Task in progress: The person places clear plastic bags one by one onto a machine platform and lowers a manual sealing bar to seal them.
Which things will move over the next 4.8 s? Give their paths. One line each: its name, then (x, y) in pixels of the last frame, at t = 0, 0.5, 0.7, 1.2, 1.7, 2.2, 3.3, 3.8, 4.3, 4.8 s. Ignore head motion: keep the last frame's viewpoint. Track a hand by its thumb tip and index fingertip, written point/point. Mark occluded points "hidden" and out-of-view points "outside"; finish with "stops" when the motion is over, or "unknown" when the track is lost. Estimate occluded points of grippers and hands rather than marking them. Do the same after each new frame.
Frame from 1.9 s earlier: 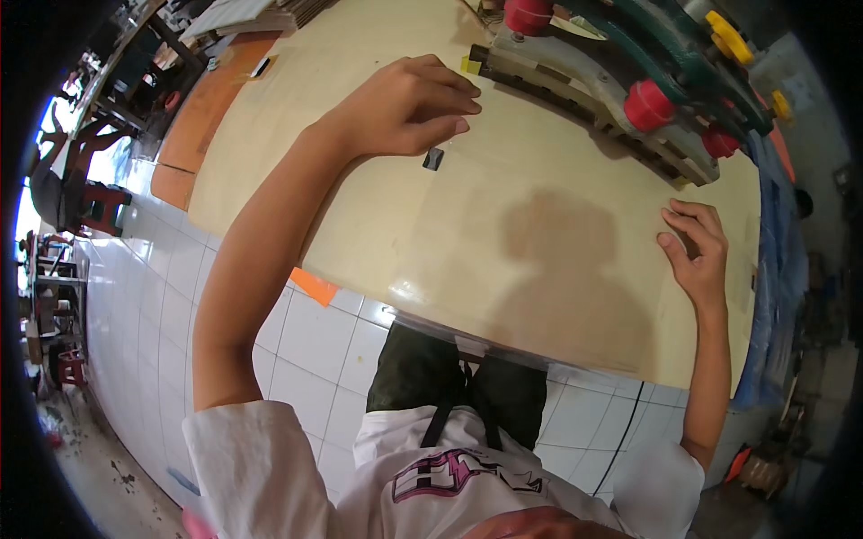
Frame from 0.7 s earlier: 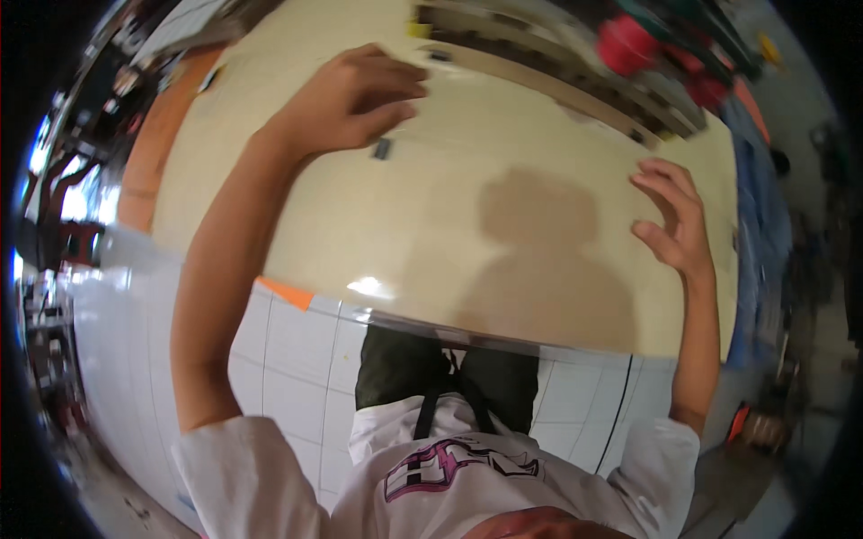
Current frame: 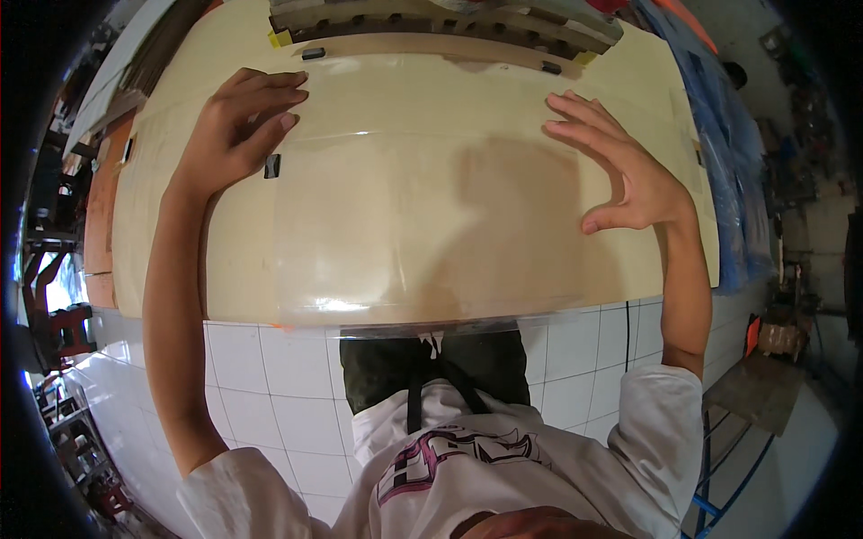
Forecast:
left hand: (280, 119)/(295, 95) (281, 116)/(295, 93) (284, 115)/(298, 90) (293, 112)/(301, 90) (285, 114)/(297, 91) (291, 113)/(302, 93) stops
right hand: (585, 235)/(551, 129) (604, 234)/(583, 148) (597, 308)/(602, 270) (576, 326)/(596, 305) (580, 324)/(600, 297) (624, 293)/(623, 281) (632, 185)/(606, 150) (573, 126)/(572, 109) (580, 127)/(576, 123) (578, 124)/(572, 121)

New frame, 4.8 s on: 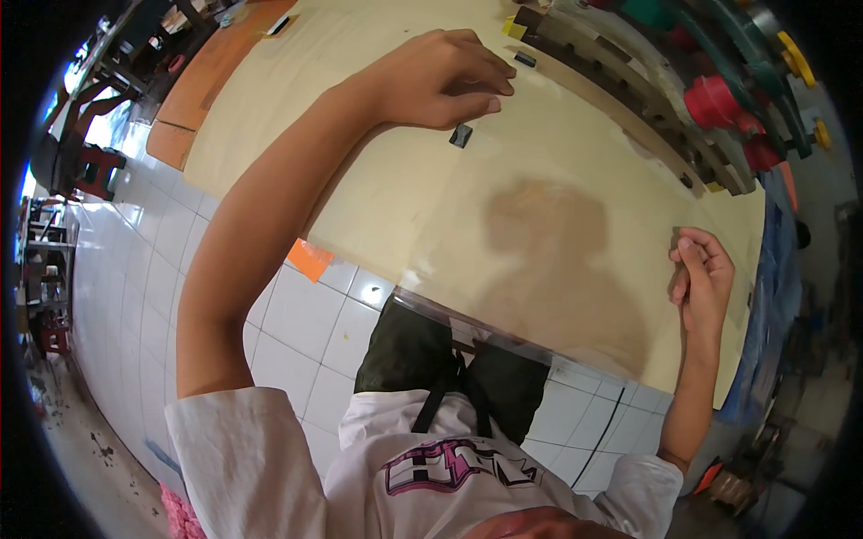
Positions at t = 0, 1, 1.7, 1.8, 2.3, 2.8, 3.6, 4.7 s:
clear plastic bag: (550, 232) (562, 227) (571, 223) (577, 222) (575, 226) (571, 222) (558, 235) (556, 234)
right hand: (687, 238)/(682, 232) (680, 216)/(675, 213) (685, 234)/(701, 205) (689, 245)/(700, 217) (693, 282)/(700, 278) (695, 221)/(696, 202) (700, 220)/(700, 199) (689, 224)/(694, 205)

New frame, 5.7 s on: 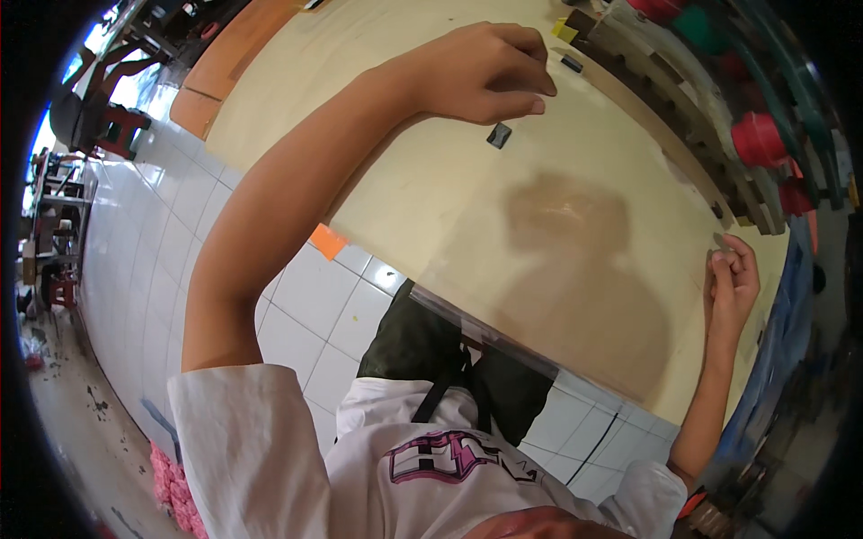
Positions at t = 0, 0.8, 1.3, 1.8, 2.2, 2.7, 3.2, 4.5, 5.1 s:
left hand: (538, 104)/(548, 91) (523, 101)/(541, 87) (522, 101)/(540, 87) (520, 99)/(539, 87) (518, 99)/(539, 87) (521, 96)/(538, 84) (530, 104)/(544, 87) (535, 106)/(546, 87) (524, 104)/(541, 89)
right hand: (719, 255)/(724, 238) (708, 256)/(712, 244) (697, 254)/(708, 239) (698, 251)/(724, 231) unknown

